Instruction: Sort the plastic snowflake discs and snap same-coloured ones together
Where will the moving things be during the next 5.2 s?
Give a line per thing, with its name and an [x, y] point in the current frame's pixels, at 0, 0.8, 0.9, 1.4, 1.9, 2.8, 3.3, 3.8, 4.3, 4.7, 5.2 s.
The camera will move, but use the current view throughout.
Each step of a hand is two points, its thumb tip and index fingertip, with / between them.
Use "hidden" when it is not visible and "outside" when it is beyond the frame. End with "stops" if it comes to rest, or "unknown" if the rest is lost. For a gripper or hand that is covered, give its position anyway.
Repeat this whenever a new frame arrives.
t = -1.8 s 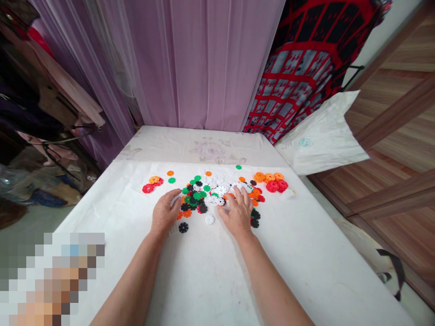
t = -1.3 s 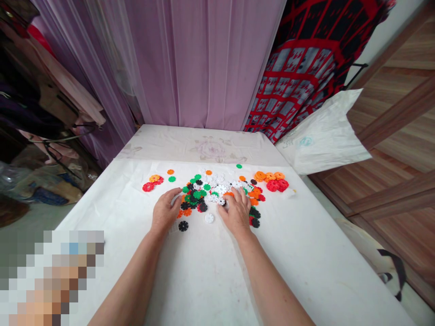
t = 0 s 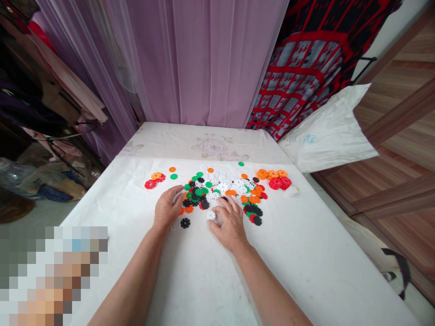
white snowflake disc: [215, 196] [215, 196] [216, 195] [219, 196] [212, 214] [211, 214] [212, 215] hidden hidden hidden hidden
white snowflake disc: hidden hidden hidden hidden [210, 197] [210, 197] [210, 196] [211, 215] stops
right hand: [212, 219]/[212, 213] [218, 199]/[217, 194] [217, 198]/[217, 192] [218, 201]/[220, 197] [213, 219]/[212, 212] [213, 216]/[213, 208] [210, 201]/[209, 194] [218, 212]/[218, 207] [213, 218]/[212, 213] [216, 219]/[216, 213] [230, 210]/[227, 207]

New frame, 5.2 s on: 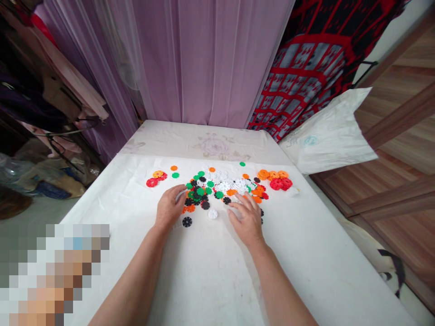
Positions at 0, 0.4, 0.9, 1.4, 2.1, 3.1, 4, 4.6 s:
white snowflake disc: hidden [234, 198] [231, 200] [226, 203] [224, 203] [213, 214] [212, 213] hidden
white snowflake disc: hidden hidden hidden hidden hidden hidden [233, 201] [213, 213]
black snowflake disc: [226, 200] [226, 200] [224, 203] [226, 210] hidden hidden [229, 216] [229, 216]
right hand: [231, 209]/[228, 206] [235, 204]/[235, 197] [230, 206]/[227, 201] [226, 208]/[224, 209] [224, 206]/[225, 202] [213, 218]/[213, 211] [231, 203]/[233, 199] [213, 217]/[212, 212]

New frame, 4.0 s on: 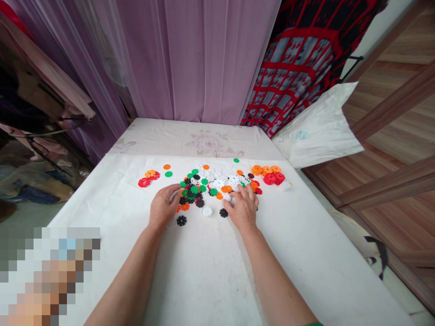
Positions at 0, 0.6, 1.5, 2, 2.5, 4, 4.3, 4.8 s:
white snowflake disc: [227, 197] [207, 211] [208, 211] [208, 211] [207, 211] [207, 211] [207, 211] hidden
white snowflake disc: hidden hidden hidden hidden [241, 204] [232, 196] [233, 195] [209, 210]
right hand: [226, 200]/[228, 196] [208, 215]/[207, 210] [205, 215]/[205, 209] [207, 217]/[210, 208] [244, 204]/[239, 203] [234, 201]/[236, 197] [236, 200]/[236, 198] [210, 211]/[210, 205]

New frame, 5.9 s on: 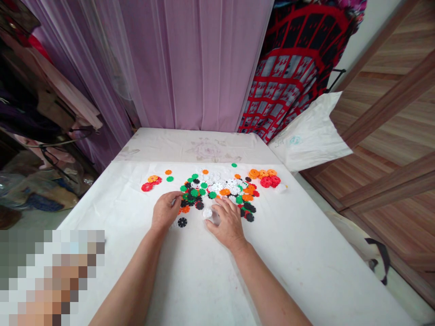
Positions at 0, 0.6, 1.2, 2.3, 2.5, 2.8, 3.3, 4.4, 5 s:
white snowflake disc: hidden hidden hidden [222, 197] [221, 197] [222, 198] [209, 211] stops
orange snowflake disc: hidden hidden hidden hidden hidden [220, 192] hidden [223, 206] [223, 206]
right hand: [209, 218]/[210, 209] [225, 206]/[223, 200] [226, 202]/[222, 201] [222, 200]/[220, 197] [221, 200]/[219, 195] [221, 202]/[219, 192] [211, 216]/[207, 203] [223, 208]/[220, 200] [232, 202]/[231, 200]

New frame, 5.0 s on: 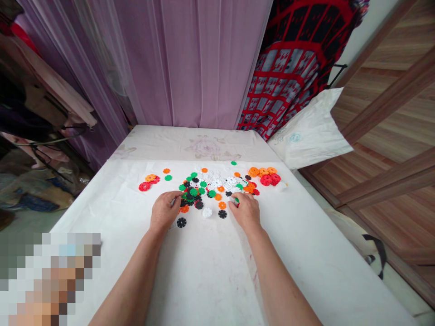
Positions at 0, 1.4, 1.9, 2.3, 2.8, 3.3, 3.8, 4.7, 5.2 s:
white snowflake disc: [232, 199] [207, 211] [207, 211] [208, 212] [208, 212] hidden hidden hidden hidden
white snowflake disc: hidden hidden hidden [237, 190] [229, 196] [208, 210] stops
right hand: [232, 201]/[231, 199] [212, 214]/[209, 207] [209, 215]/[206, 209] [236, 193]/[237, 187] [229, 201]/[228, 190] [211, 214]/[206, 200] [213, 215]/[207, 201] [228, 197]/[229, 195] [225, 197]/[226, 195]

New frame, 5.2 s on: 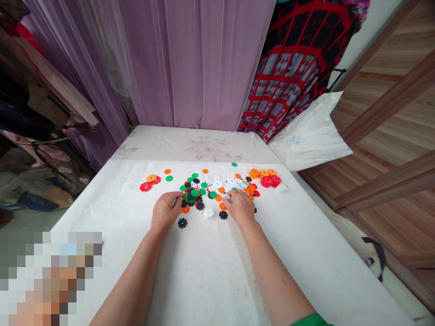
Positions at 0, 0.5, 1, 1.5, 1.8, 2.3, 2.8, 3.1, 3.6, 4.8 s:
white snowflake disc: [226, 197] [226, 198] [210, 210] [209, 211] [209, 212] [208, 212] [208, 212] [208, 212] [208, 212] hidden
white snowflake disc: hidden hidden hidden hidden hidden hidden [219, 194] [220, 201] [226, 206] [211, 212]
right hand: [226, 198]/[227, 196] [225, 202]/[227, 198] [211, 216]/[212, 209] [214, 219]/[213, 211] [212, 218]/[211, 213] [221, 193]/[219, 190] [220, 195]/[217, 193] [225, 205]/[222, 209] [225, 211]/[223, 204] [215, 217]/[210, 199]

